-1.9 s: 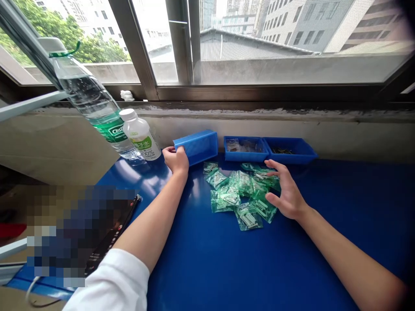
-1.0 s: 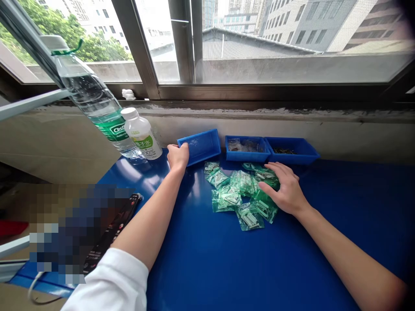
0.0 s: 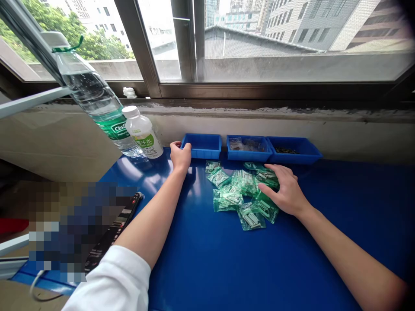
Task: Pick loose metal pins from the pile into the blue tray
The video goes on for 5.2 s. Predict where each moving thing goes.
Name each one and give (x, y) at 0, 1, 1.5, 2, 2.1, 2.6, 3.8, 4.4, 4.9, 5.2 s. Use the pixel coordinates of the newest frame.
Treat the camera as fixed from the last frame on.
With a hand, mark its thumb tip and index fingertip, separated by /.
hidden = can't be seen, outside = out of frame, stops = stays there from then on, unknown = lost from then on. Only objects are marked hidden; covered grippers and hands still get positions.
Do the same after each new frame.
blue plastic tray: (249, 148) (249, 148) (247, 149) (245, 154) (245, 155) (247, 161) (248, 166) stops
bunch of clear bags of pins: (247, 144) (247, 144) (247, 147) (246, 153) (246, 154) (247, 160) (247, 164) stops
left hand: (188, 145)/(181, 143) (235, 164)/(241, 148) (235, 159)/(243, 153) (234, 166)/(243, 164) (235, 168)/(244, 166) (237, 172)/(243, 172) (225, 161)/(224, 167) stops
right hand: (259, 184)/(264, 166) (254, 185)/(255, 169) (259, 176)/(259, 163) (263, 160)/(270, 162) (263, 161)/(270, 161) (261, 162)/(268, 171) (269, 165)/(272, 174) stops

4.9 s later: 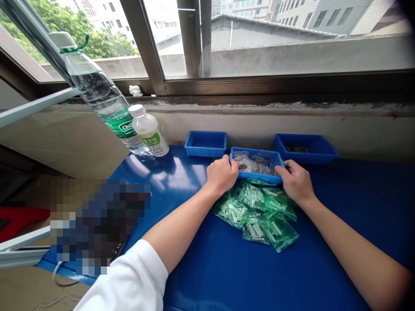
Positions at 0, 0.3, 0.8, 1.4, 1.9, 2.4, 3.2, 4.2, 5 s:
blue plastic tray: (257, 165) (257, 165) (257, 165) (258, 165) (258, 163) (259, 161) (261, 157) (260, 156) (262, 161)
left hand: (231, 160)/(230, 166) (232, 161)/(230, 166) (232, 160)/(230, 166) (232, 160)/(231, 165) (233, 159)/(232, 165) (234, 159)/(232, 164) (237, 159)/(235, 158) (236, 159)/(234, 156) (240, 157)/(233, 163)
right hand: (277, 166)/(280, 173) (277, 166)/(281, 173) (276, 167)/(281, 173) (277, 166)/(282, 172) (276, 165)/(282, 171) (277, 164)/(282, 168) (273, 163)/(284, 163) (277, 165)/(282, 162) (274, 169)/(283, 160)

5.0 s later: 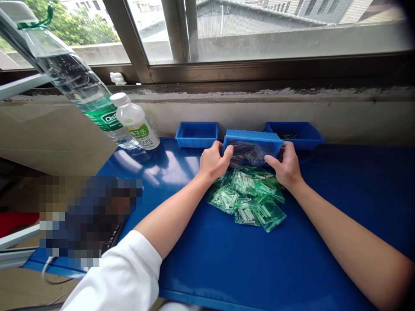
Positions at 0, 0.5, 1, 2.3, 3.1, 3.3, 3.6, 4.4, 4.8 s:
blue plastic tray: (252, 148) (254, 150) (254, 152) (251, 156) (265, 148) (271, 143) (275, 137) (274, 135) (257, 142)
bunch of clear bags of pins: (250, 155) (251, 161) (249, 164) (239, 172) (243, 180) stops
left hand: (231, 145)/(224, 152) (225, 140)/(219, 159) (223, 140)/(217, 159) (213, 139)/(210, 156) (222, 141)/(227, 149) (223, 141)/(229, 147) (230, 145)/(234, 150) (235, 158)/(237, 154) (237, 162)/(240, 162)

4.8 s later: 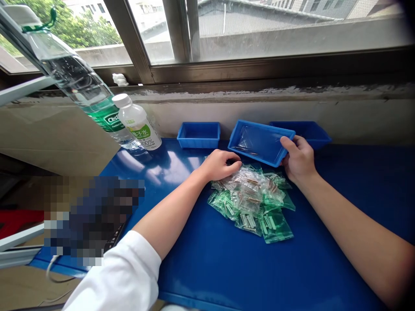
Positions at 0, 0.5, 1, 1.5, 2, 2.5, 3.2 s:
blue plastic tray: (261, 143) (261, 141) (267, 145) (269, 146) (260, 141) (251, 139) (248, 136)
left hand: (240, 163)/(243, 163) (245, 160)/(239, 151) (261, 161)/(259, 154) (262, 176)/(256, 179) (270, 196)/(264, 189) (270, 196)/(266, 190) (259, 164)/(261, 162)
right hand: (281, 137)/(285, 137) (273, 152)/(292, 131) (288, 151)/(303, 128) (291, 147)/(305, 129) (288, 129)/(295, 132) (273, 138)/(275, 133) (265, 146)/(269, 143)

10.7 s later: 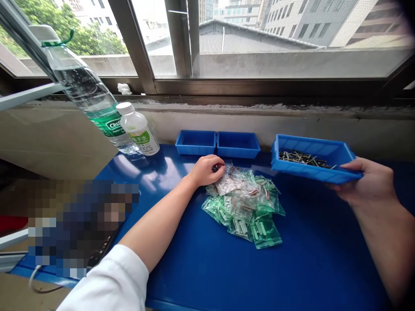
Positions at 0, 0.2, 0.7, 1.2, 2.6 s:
blue plastic tray: (314, 160) (297, 161) (272, 164) (261, 169) (251, 178)
bunch of loose metal pins: (305, 160) (289, 163) (266, 164) (254, 170) hidden
left hand: (223, 167)/(225, 168) (224, 171)/(227, 170) (226, 172)/(229, 165) (230, 172)/(229, 168) (232, 169)/(232, 163)
right hand: (340, 164)/(352, 165) (322, 168)/(327, 164) (287, 179)/(291, 172) (270, 179)/(283, 165) (259, 194)/(265, 168)

